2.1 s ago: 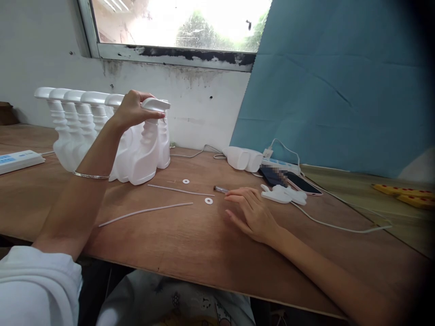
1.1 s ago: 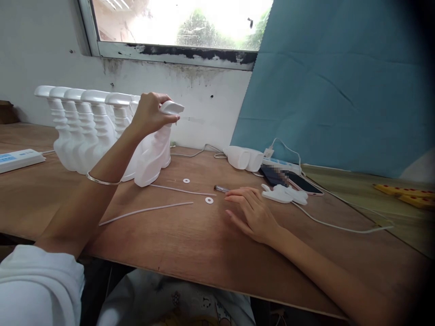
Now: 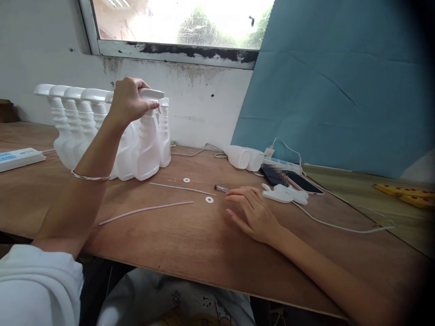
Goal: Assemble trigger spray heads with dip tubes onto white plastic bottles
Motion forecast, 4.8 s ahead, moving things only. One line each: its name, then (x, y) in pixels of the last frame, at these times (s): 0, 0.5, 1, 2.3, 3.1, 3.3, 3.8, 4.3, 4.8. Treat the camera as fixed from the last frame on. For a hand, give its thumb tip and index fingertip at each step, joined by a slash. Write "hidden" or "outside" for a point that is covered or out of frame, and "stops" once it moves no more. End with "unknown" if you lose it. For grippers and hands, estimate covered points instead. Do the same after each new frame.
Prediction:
white trigger spray head: (276, 193) (276, 193) (287, 193) (246, 189) (202, 202) stops
small white ring gasket: (187, 180) (187, 180) (187, 180) (183, 181) (197, 178) (205, 196) (206, 204) (210, 185) hidden
left hand: (164, 105)/(154, 91) (156, 108)/(148, 94) (159, 109)/(152, 96) (182, 182)/(186, 181) (199, 180)/(199, 174) (209, 195)/(211, 189) (208, 205)/(210, 191) (206, 196)/(208, 193) (195, 193)/(204, 202)
right hand: (230, 209)/(228, 201) (231, 209)/(228, 202) (252, 191)/(248, 184) (244, 194)/(249, 183) (199, 213)/(203, 195) (200, 214)/(204, 194) (201, 213)/(206, 197) (202, 209)/(212, 198) (202, 213)/(210, 206)

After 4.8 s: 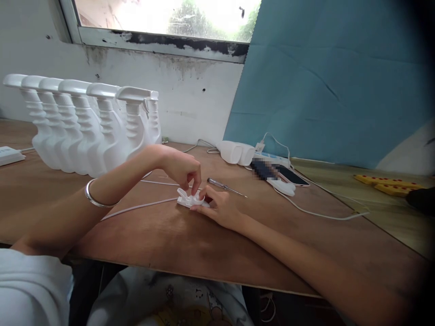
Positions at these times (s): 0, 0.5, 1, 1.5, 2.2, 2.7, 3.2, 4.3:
long translucent dip tube: (135, 207) (135, 207) (135, 207) (135, 207) (135, 207) (135, 207) (132, 208) (213, 124)
left hand: (186, 188)/(195, 198) (186, 190)/(196, 199) (189, 201)/(187, 207) (191, 199)/(196, 204) (189, 198)/(191, 205) (190, 194)/(189, 200) (147, 205)/(145, 201) (209, 149)/(211, 146)
right hand: (193, 208)/(201, 201) (194, 207)/(203, 204) (192, 214)/(201, 196) (191, 212)/(201, 193) (191, 211)/(200, 190) (193, 208)/(200, 190) (192, 214)/(194, 197) (193, 211)/(195, 197)

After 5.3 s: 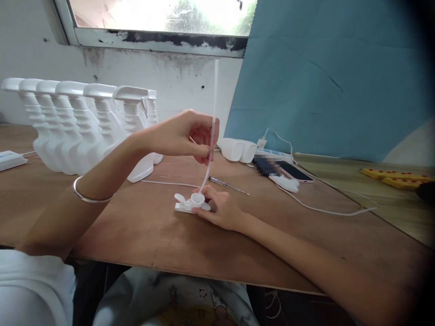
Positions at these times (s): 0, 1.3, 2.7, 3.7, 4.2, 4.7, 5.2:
white trigger spray head: (192, 204) (192, 203) (191, 204) (192, 204) (192, 204) (191, 204) (200, 188)
long translucent dip tube: (214, 127) (224, 130) (199, 132) (192, 133) (198, 133) (201, 133) (234, 135)
left hand: (213, 157)/(214, 155) (218, 165)/(220, 163) (196, 192)/(201, 188) (196, 190)/(198, 186) (194, 193)/(197, 190) (195, 196)/(200, 191) (198, 189)/(202, 180)
right hand: (195, 211)/(196, 197) (195, 210)/(195, 195) (195, 209)/(197, 196) (195, 209)/(197, 196) (195, 209)/(198, 195) (195, 208)/(198, 197) (203, 188)/(209, 182)

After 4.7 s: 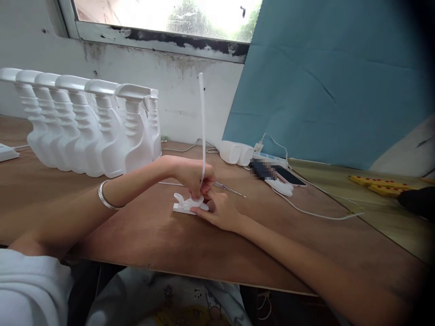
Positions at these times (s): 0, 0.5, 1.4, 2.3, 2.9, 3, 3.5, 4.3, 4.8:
white trigger spray head: (190, 205) (199, 189) (212, 169) (210, 165) (207, 164) (207, 164) (205, 163) (168, 153) (165, 163)
long translucent dip tube: (204, 135) (236, 138) (219, 125) (214, 122) (211, 143) (210, 144) (213, 122) (230, 136) (214, 168)
white plastic bottle body: (229, 151) (229, 151) (229, 151) (229, 151) (232, 152) (231, 152) (230, 151) (304, 132) (294, 163)
left hand: (195, 197)/(200, 192) (197, 190)/(202, 181) (209, 173)/(204, 174) (207, 169)/(202, 171) (207, 167)/(199, 170) (206, 167)/(200, 170) (203, 164)/(198, 167) (166, 143)/(163, 148) (163, 152)/(160, 155)
right hand: (194, 209)/(197, 198) (203, 189)/(208, 183) (219, 177)/(218, 181) (239, 166)/(237, 166) (228, 163)/(241, 159) (228, 162)/(242, 159) (229, 157)/(239, 157) (351, 117)/(347, 121) (333, 163)/(327, 161)

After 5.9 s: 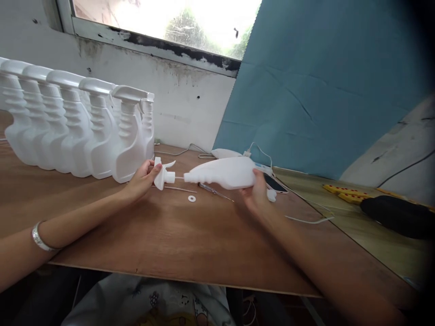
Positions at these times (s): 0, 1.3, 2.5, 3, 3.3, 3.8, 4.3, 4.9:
white trigger spray head: (163, 174) (152, 172) (153, 176) (152, 173) (152, 173) (151, 174) (154, 176) (153, 173)
white plastic bottle body: (225, 173) (204, 171) (213, 165) (208, 170) (209, 166) (210, 163) (210, 177) (209, 170)
left hand: (164, 163)/(160, 168) (163, 169)/(163, 170) (161, 168)/(162, 167) (165, 175)/(165, 170) (164, 173)/(164, 168) (164, 172)/(165, 168) (168, 179)/(167, 172) (167, 174)/(165, 168)
right hand: (253, 170)/(250, 167) (228, 183)/(233, 173) (227, 181)/(241, 163) (233, 175)/(238, 175) (241, 178)/(238, 172) (232, 177)/(239, 167) (241, 172)/(244, 179) (231, 177)/(241, 161)

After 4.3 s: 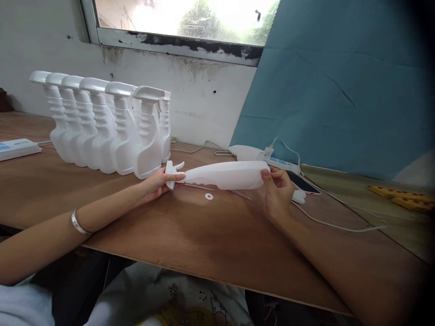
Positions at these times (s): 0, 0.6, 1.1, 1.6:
white trigger spray head: (172, 174) (171, 171) (170, 165) (170, 163)
left hand: (186, 176)/(184, 169) (185, 172)/(182, 166) (185, 174)/(178, 164) (187, 175)/(176, 163)
right hand: (265, 170)/(268, 178) (252, 175)/(265, 158) (253, 172)/(253, 162) (252, 173)/(250, 164)

